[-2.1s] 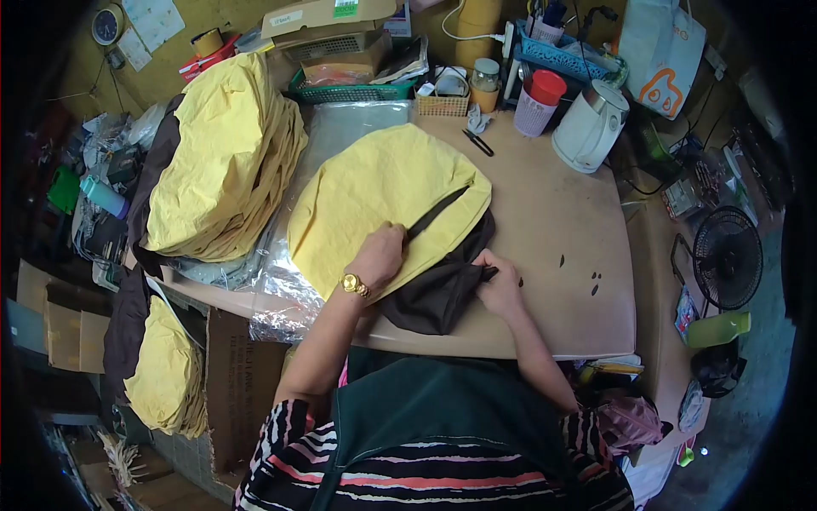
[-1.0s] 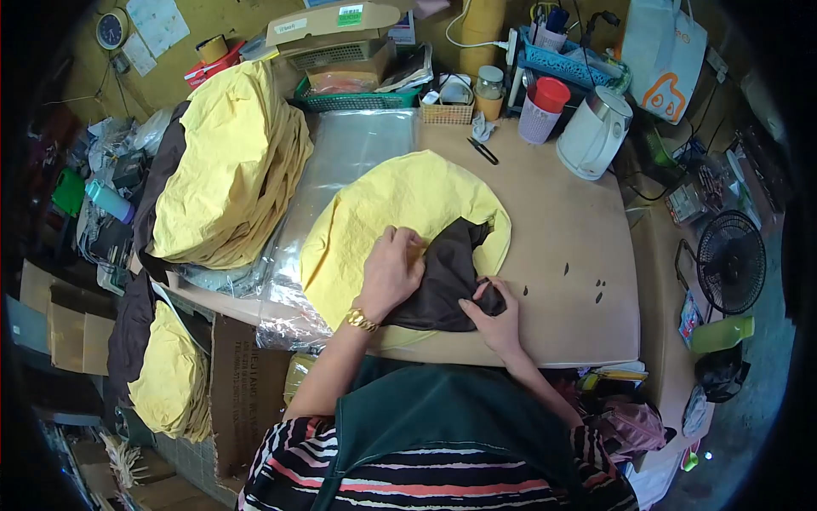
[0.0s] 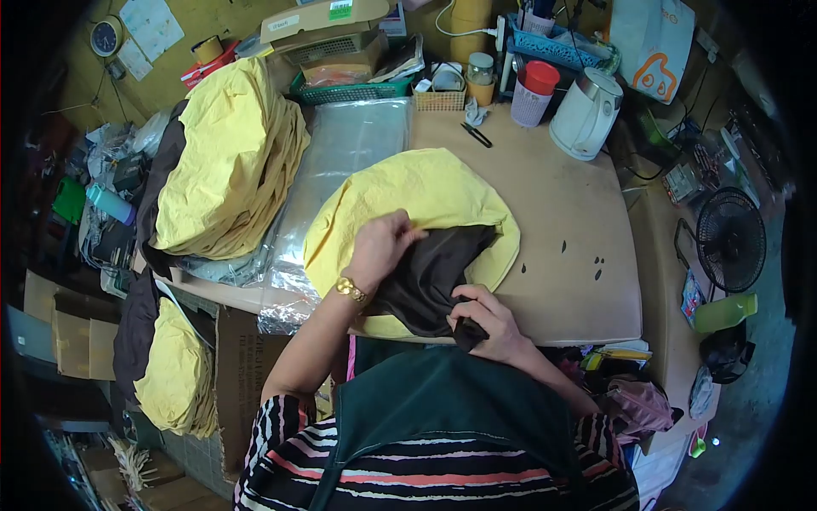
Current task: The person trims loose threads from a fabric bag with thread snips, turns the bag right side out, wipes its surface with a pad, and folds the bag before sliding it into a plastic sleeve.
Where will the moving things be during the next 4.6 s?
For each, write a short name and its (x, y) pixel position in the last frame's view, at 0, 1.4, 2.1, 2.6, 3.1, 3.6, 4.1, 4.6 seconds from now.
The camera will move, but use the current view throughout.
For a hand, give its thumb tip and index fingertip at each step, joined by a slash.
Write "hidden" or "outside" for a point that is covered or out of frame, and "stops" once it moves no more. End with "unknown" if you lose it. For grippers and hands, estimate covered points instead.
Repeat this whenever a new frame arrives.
yellow fabric bag with dark lining: (411, 230) (422, 275) (435, 227) (444, 216) (451, 216) (465, 217) (483, 207) (480, 214)
left hand: (413, 234)/(405, 232) (385, 328)/(403, 318) (373, 288)/(345, 257) (430, 288)/(437, 257) (459, 246)/(454, 242) (446, 284)/(455, 264) (421, 278)/(418, 274) (434, 289)/(420, 288)
right hand: (454, 328)/(458, 315) (437, 292)/(432, 286) (539, 276)/(539, 228) (455, 305)/(470, 256) (432, 307)/(452, 263) (469, 295)/(478, 259) (439, 273)/(442, 268) (441, 292)/(441, 291)

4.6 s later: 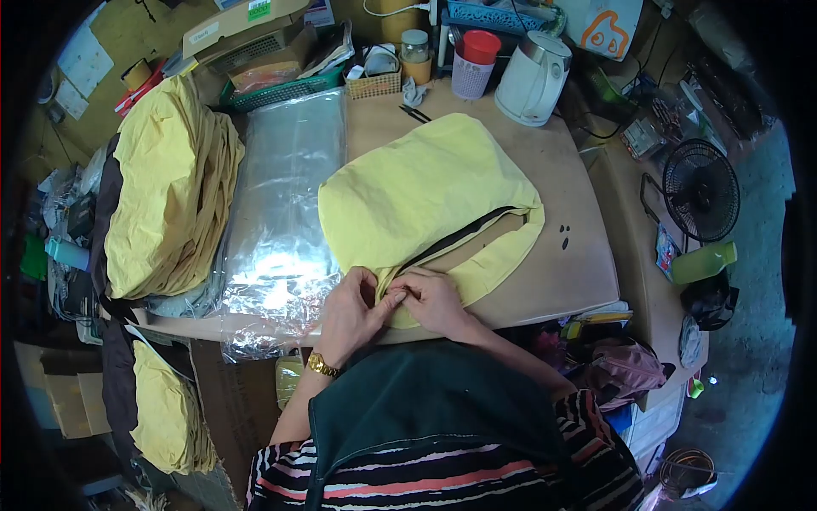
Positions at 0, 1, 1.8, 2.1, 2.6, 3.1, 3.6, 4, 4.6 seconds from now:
yellow fabric bag with dark lining: (428, 202) (404, 234) (388, 200) (392, 93) (420, 210) (405, 203) (396, 208) (398, 215) (401, 223)
left hand: (391, 290)/(376, 291) (297, 200)/(300, 205) (272, 146)/(273, 161) (244, 172)/(237, 168) (332, 269)/(322, 241) (329, 251)/(328, 238) (345, 257)/(337, 255) (360, 259)/(354, 259) (355, 255)/(361, 259)
right hand: (400, 291)/(399, 290) (459, 161)/(459, 158) (502, 124)/(510, 119) (595, 136)/(596, 131) (520, 244)/(525, 230) (510, 232)/(506, 221) (481, 223)/(484, 206) (389, 265)/(391, 256) (374, 257)/(381, 257)

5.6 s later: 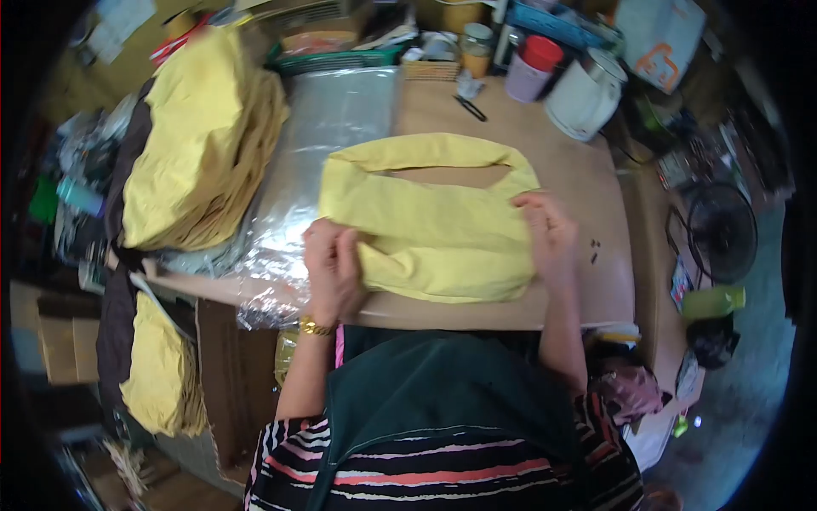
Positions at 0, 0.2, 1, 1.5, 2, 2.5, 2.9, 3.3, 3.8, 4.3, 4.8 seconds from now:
yellow fabric bag with dark lining: (431, 227) (443, 225) (447, 234) (452, 242) (459, 222) (462, 229) (450, 237) (466, 229) (466, 228) (483, 235) (473, 222)
left hand: (350, 231)/(351, 238) (338, 226)/(341, 235) (325, 221)/(330, 240) (348, 221)/(337, 242) (388, 285)/(381, 288) (366, 284)/(359, 293) (387, 282)/(388, 228) (378, 266)/(380, 265) (365, 265)/(369, 264) (386, 283)/(387, 277) (472, 281)/(484, 233)
right hand: (522, 208)/(516, 204) (567, 242)/(565, 235) (540, 227)/(550, 226) (544, 229)/(542, 230) (550, 254)/(571, 243) (560, 256)/(571, 250) (519, 280)/(521, 252) (545, 281)/(543, 282) (547, 281)/(552, 280) (529, 235)/(548, 206) (505, 243)/(526, 209)

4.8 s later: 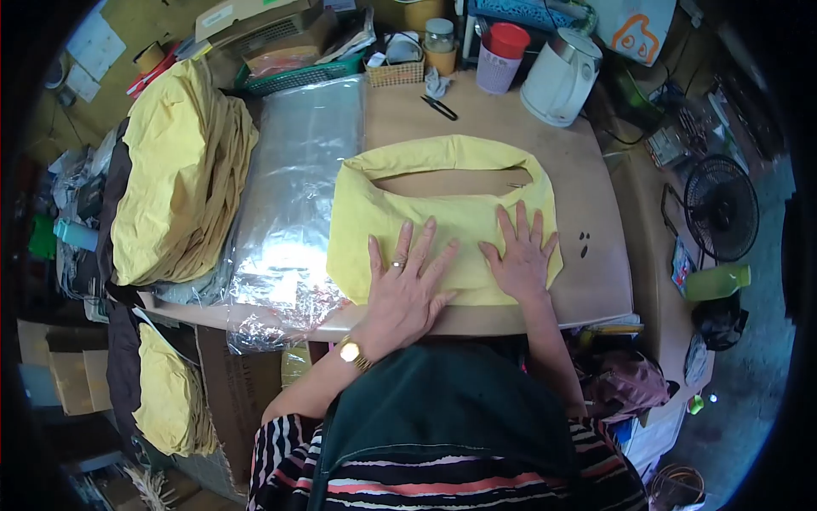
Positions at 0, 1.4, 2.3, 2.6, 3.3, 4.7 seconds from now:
yellow fabric bag with dark lining: (444, 230) (440, 247) (435, 276) (431, 274) (433, 277) (401, 274)
left hand: (445, 294)/(452, 244) (330, 196)/(352, 190) (353, 243)/(388, 228) (367, 251)/(397, 247) (378, 258)/(395, 263) (340, 222)/(364, 214)
right hand: (484, 247)/(504, 209) (575, 212)/(532, 187) (390, 214)/(397, 213) (397, 206)/(407, 206) (375, 214)/(390, 214) (434, 213)/(448, 219)

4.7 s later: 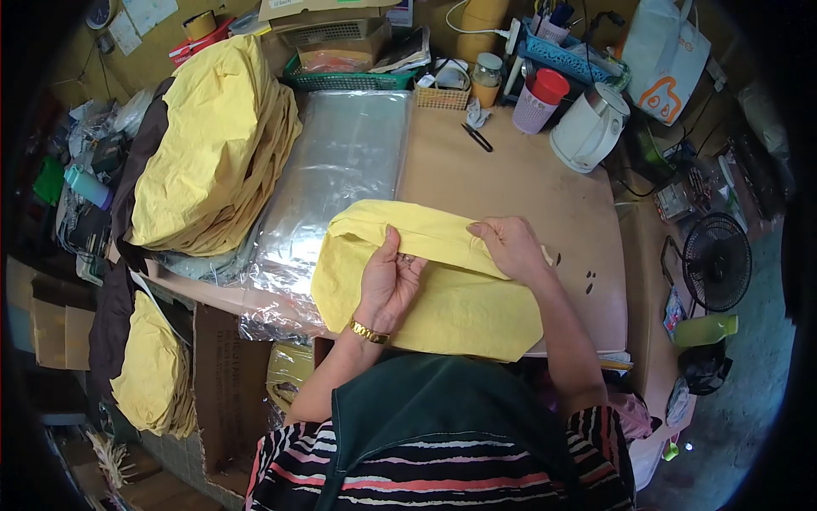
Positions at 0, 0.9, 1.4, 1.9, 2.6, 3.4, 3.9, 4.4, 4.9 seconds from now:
yellow fabric bag with dark lining: (434, 284) (448, 297) (454, 296) (454, 296) (446, 290) (441, 289) (440, 288) (421, 178) (419, 184)
left hand: (385, 226)/(408, 223) (384, 237)/(404, 236) (390, 246)/(416, 240) (385, 248)/(410, 240) (393, 235)/(417, 236) (470, 231)/(467, 265) (463, 227)/(461, 240) (520, 113)/(511, 121) (476, 245)/(457, 247)
right hand: (474, 232)/(483, 241) (429, 227)/(440, 231) (391, 227)/(405, 218) (390, 227)/(402, 226) (427, 218)/(434, 218) (461, 220)/(466, 224) (459, 208)/(468, 212) (504, 186)/(494, 191) (509, 211)/(501, 212)

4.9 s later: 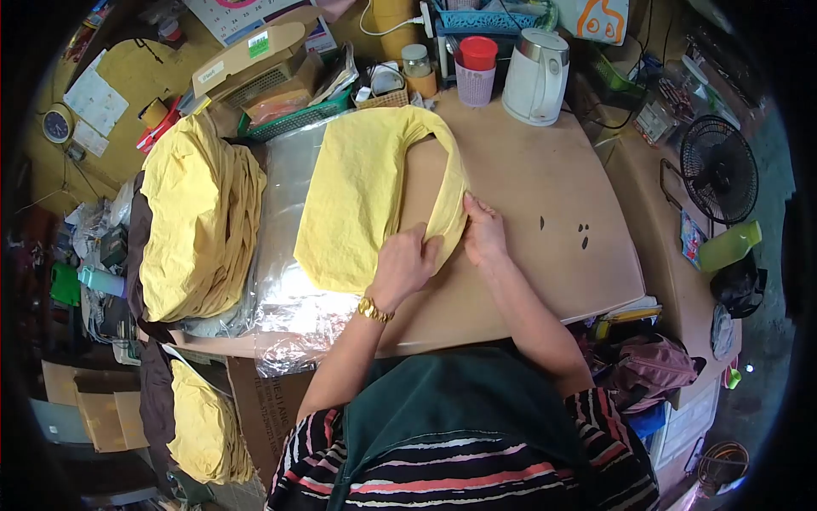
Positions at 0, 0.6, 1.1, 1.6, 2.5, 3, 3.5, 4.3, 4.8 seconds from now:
yellow fabric bag with dark lining: (368, 198) (370, 211) (373, 205) (370, 205) (358, 245) (341, 262) (347, 260) (349, 264) (355, 256)
left hand: (437, 238)/(421, 245) (416, 221)/(413, 234) (374, 235)/(372, 244) (406, 240)/(402, 248) (415, 318)/(386, 312) (407, 298)/(389, 298) (415, 215)/(398, 239) (422, 221)/(403, 233) (436, 263)/(419, 255)
right hand: (467, 192)/(460, 196) (428, 232)/(421, 237) (434, 264)/(432, 261) (421, 267)/(418, 254) (434, 230)/(432, 221) (425, 232)/(420, 226) (412, 265)/(408, 262) (432, 226)/(424, 228) (440, 198)/(429, 210)

